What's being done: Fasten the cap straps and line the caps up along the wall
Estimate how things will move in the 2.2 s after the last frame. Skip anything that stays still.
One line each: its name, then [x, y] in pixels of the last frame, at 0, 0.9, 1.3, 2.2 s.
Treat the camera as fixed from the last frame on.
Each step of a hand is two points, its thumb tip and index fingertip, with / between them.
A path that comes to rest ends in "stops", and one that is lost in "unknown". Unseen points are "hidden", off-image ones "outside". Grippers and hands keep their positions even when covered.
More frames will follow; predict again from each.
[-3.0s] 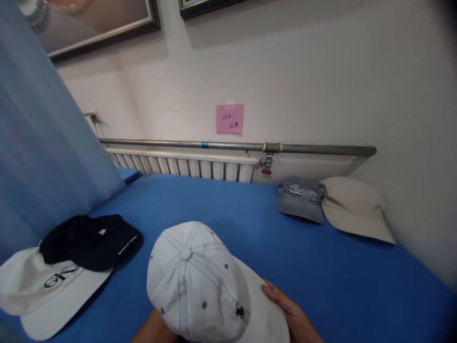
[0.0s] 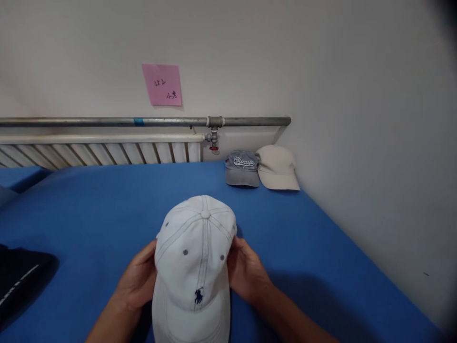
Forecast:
white cap with navy polo logo: [194, 270] [200, 271] [201, 273] [202, 263]
left hand: [166, 243]/[171, 236] [171, 237]/[177, 228] [166, 235]/[171, 228] unknown
right hand: [230, 235]/[223, 241] [237, 226]/[229, 225] [239, 224]/[234, 224] [240, 223]/[238, 217]

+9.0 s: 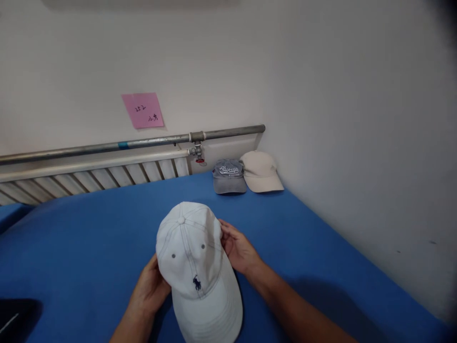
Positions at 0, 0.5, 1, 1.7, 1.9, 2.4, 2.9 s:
white cap with navy polo logo: [196, 270] [195, 272] [197, 276] [200, 275] [199, 276] [196, 276] [183, 258]
right hand: [222, 226]/[220, 221] [221, 225]/[218, 219] [226, 221]/[218, 211] [230, 213]/[215, 210] [230, 213]/[217, 210] [228, 214]/[222, 212] [212, 229]/[211, 219]

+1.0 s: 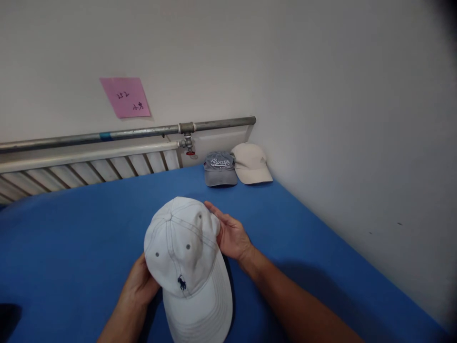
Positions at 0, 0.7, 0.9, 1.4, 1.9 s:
white cap with navy polo logo: [188, 267] [190, 266] [189, 267] [186, 267] [173, 250]
right hand: [216, 213]/[208, 203] [220, 205]/[205, 203] [220, 205]/[207, 202] [218, 206]/[212, 204] [202, 221]/[201, 212]

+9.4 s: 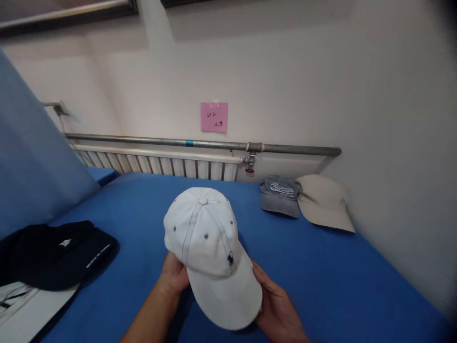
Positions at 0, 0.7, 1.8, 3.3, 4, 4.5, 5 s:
white cap with navy polo logo: [209, 254] [236, 201] [245, 193] stops
right hand: [251, 267]/[244, 257] [259, 220]/[260, 215] [264, 209]/[263, 207] [268, 221]/[270, 216] [285, 217]/[284, 213] [275, 223]/[275, 219] [249, 234]/[247, 230]

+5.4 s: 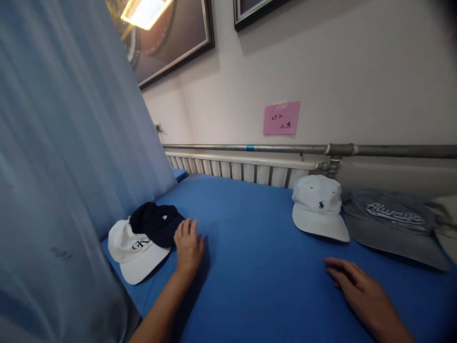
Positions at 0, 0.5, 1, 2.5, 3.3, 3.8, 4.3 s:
dark navy cap: [159, 224] [186, 199] [292, 264] [288, 308] [293, 297] [291, 300] [305, 302]
left hand: [201, 238]/[199, 222] [168, 200]/[168, 192] [248, 260]/[249, 256] [288, 275]/[297, 282] [268, 339]/outside [271, 329]/[290, 341] [336, 327]/[327, 309]
right hand: [328, 267]/[323, 261] [331, 271]/[323, 264] [383, 303]/[368, 284] [327, 316]/[317, 317] [280, 327]/[273, 309] [321, 294]/[322, 295] [373, 297]/[373, 299]

